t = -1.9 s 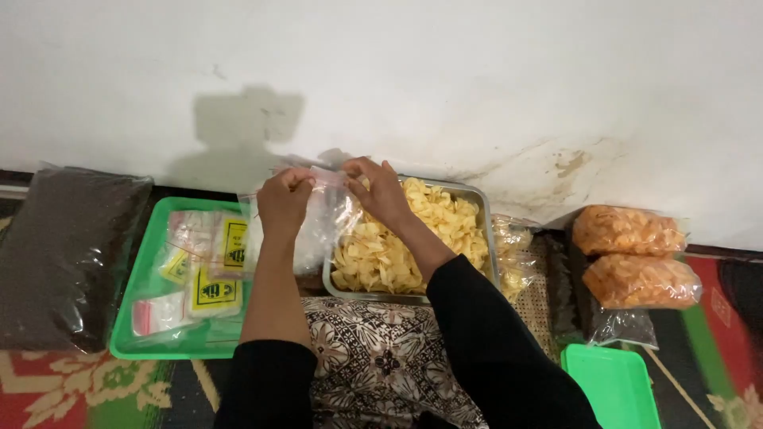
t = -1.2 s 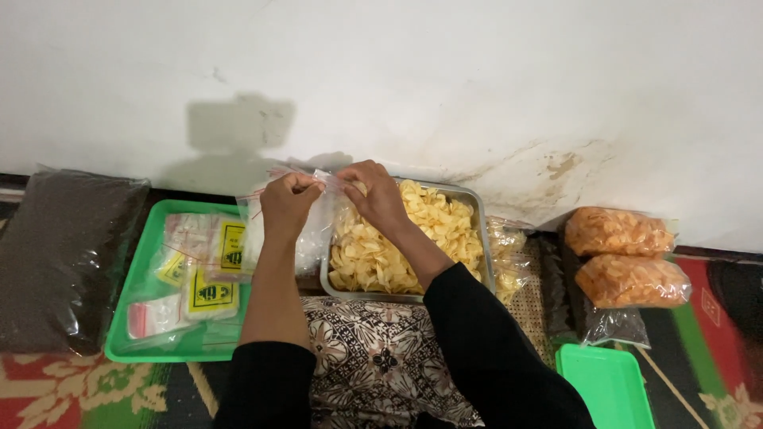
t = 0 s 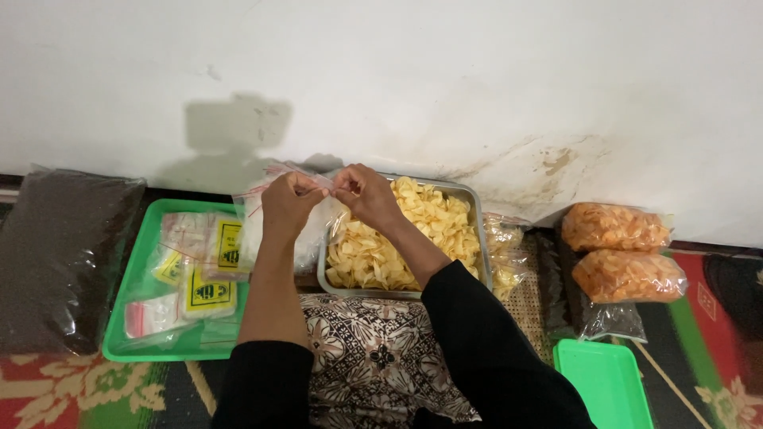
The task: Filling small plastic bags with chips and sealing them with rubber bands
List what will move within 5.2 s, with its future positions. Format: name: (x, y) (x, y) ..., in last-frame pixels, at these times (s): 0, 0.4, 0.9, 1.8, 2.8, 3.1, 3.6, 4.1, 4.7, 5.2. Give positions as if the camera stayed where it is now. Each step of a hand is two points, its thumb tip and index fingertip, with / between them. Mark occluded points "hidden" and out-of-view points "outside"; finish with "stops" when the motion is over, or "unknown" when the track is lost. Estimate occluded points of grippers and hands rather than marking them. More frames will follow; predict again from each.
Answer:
small clear zip bag: hidden (316, 215) (375, 209) (425, 251) (429, 241) (430, 229) (421, 233) (429, 213) (418, 182) (419, 198)
left hand: (323, 193)/(318, 188) (320, 184)/(311, 197) (293, 195)/(299, 194) (342, 192)/(344, 176) (416, 203)/(419, 200) (414, 206)/(412, 203) (416, 200)/(408, 211) (431, 208)/(428, 200) (420, 200)/(418, 201) (420, 205)/(415, 212)
right hand: (334, 196)/(337, 187) (331, 200)/(331, 193) (400, 195)/(406, 192) (450, 212)/(446, 202) (446, 214)/(445, 202) (455, 197)/(455, 193) (443, 210)/(442, 199) (448, 196)/(449, 191) (431, 207)/(431, 199) (433, 212)/(427, 191)

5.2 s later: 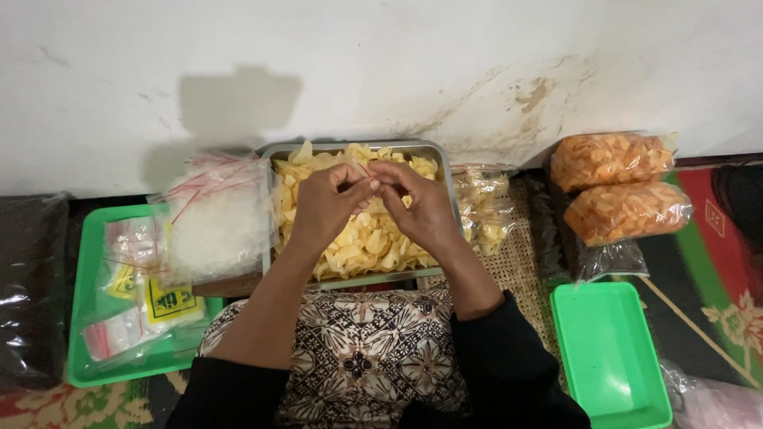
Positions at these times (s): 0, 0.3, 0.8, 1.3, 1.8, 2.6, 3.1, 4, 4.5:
small clear zip bag: (365, 174) (376, 187) (373, 192) (377, 200) (372, 202) (371, 193) (374, 193) (375, 175) (390, 201)
yellow chip: hidden hidden hidden hidden hidden hidden hidden (372, 204) (427, 155)
left hand: (370, 182)/(365, 190) (363, 199)/(353, 207) (359, 179)/(375, 167) (369, 185)/(367, 190) (359, 186)/(356, 180) (355, 185)/(363, 180) (354, 184)/(363, 179) (349, 178)/(355, 173) (362, 193)/(377, 183)
right hand: (384, 189)/(370, 166) (400, 172)/(396, 165) (397, 191)/(374, 190) (406, 197)/(398, 201) (409, 205)/(386, 201) (401, 194)/(382, 202) (404, 185)/(388, 185) (381, 234)/(381, 230) (435, 159)/(446, 138)

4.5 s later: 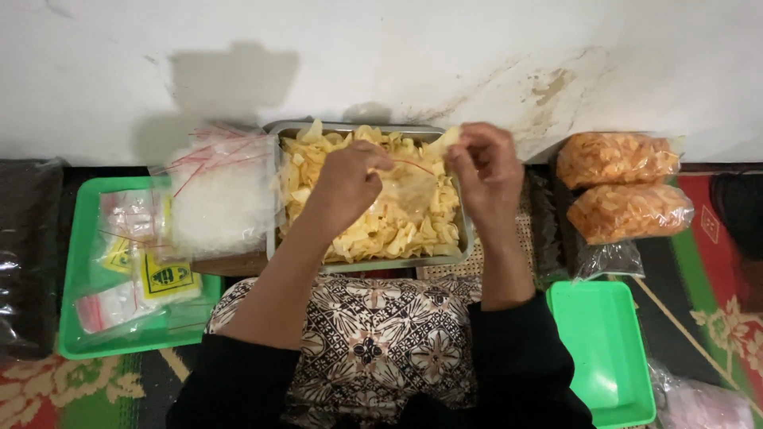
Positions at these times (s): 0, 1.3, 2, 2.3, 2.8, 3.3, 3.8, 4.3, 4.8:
small clear zip bag: (404, 187) (399, 172) (394, 169) (402, 177) (397, 182) (399, 185) (400, 184) (399, 185) (404, 181)
yellow chip: hidden hidden (431, 190) (447, 150) (402, 174) hidden hidden hidden hidden
left hand: (376, 177)/(392, 167) (370, 164)/(384, 159) (361, 162)/(375, 155) (372, 172)/(386, 165) (377, 175)/(391, 169) (388, 178)/(402, 175) (385, 175)/(401, 163) stops
right hand: (454, 145)/(468, 124) (432, 223)/(430, 216) (443, 196)/(439, 179) (463, 153)/(465, 143) (415, 176)/(409, 176) (413, 180)/(404, 180) (408, 184)/(404, 185) (436, 192)/(402, 174) (433, 195)/(401, 178)

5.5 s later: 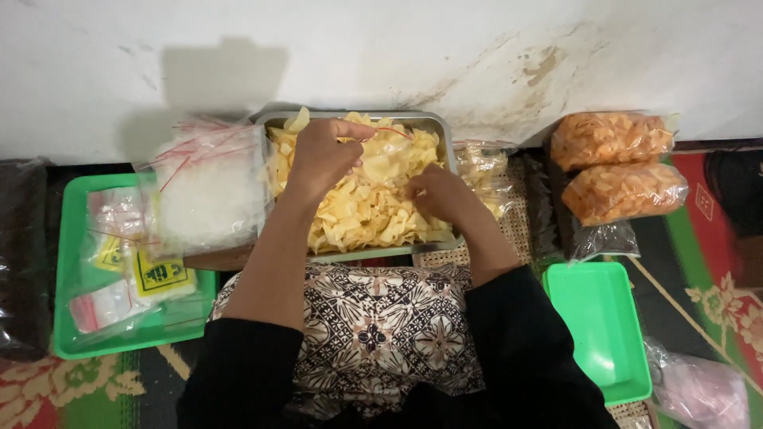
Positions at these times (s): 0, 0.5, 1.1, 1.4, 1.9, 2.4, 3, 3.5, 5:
small clear zip bag: (385, 155) (387, 160) (389, 159) (388, 157) (391, 161) (393, 159) (394, 155) (394, 152) (398, 169)
left hand: (355, 150)/(368, 135) (356, 153)/(371, 141) (360, 150)/(375, 137) (360, 152)/(375, 138) (358, 156)/(372, 143) (359, 154)/(372, 142) (362, 154)/(378, 138) (365, 155)/(382, 138) (374, 165)/(386, 155)
right hand: (420, 203)/(414, 202) (437, 165)/(433, 157) (438, 163)/(430, 156) (414, 208)/(405, 199) (434, 174)/(433, 168) (435, 141)/(429, 133) (391, 212)/(392, 194) (424, 188)/(420, 172) (411, 166)/(408, 149)

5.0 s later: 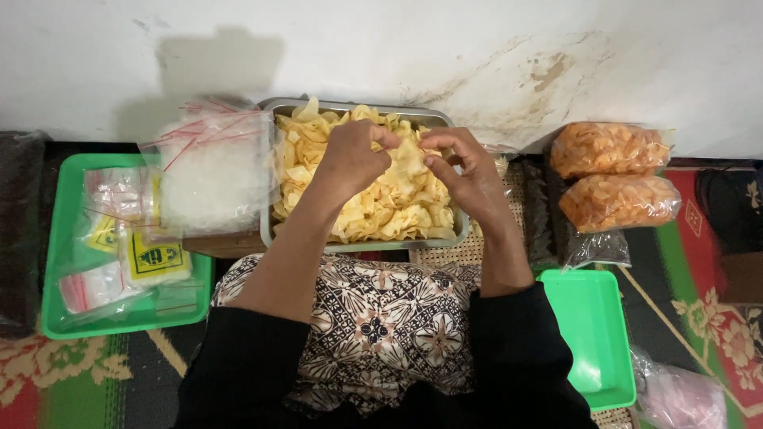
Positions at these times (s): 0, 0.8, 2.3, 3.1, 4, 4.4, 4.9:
small clear zip bag: (407, 162) (408, 144) (405, 156) (402, 143) (404, 151) (395, 152) (406, 144)
left hand: (383, 157)/(394, 148) (375, 140)/(388, 122) (381, 147)/(389, 133) (372, 145)/(386, 127) (377, 148)/(387, 130) (376, 148)/(387, 134) (375, 143)/(387, 127)
right hand: (421, 160)/(419, 143) (403, 200)/(402, 179) (428, 148)/(418, 136) (413, 209)/(412, 201) (434, 139)/(428, 134) (409, 141)/(399, 132) (405, 199)/(400, 190)

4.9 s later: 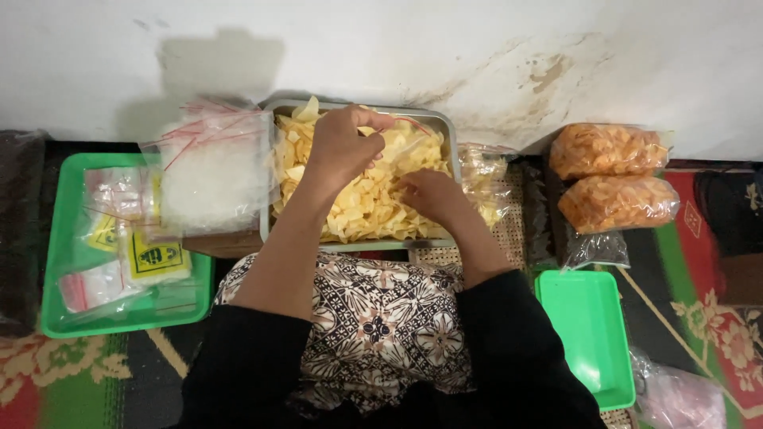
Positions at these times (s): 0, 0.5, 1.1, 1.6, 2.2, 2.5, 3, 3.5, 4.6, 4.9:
yellow chip: hidden (439, 146) (413, 143) hidden hidden hidden hidden hidden hidden hidden
yellow chip: hidden hidden hidden hidden hidden (420, 182) (410, 148) hidden hidden hidden
right hand: (406, 198)/(400, 189) (438, 159)/(441, 153) (428, 147)/(423, 144) (447, 138)/(439, 133) (410, 213)/(407, 210) (433, 188)/(431, 180) (431, 144)/(432, 133) (431, 146)/(426, 136) (427, 216)/(425, 214) (439, 165)/(442, 157)

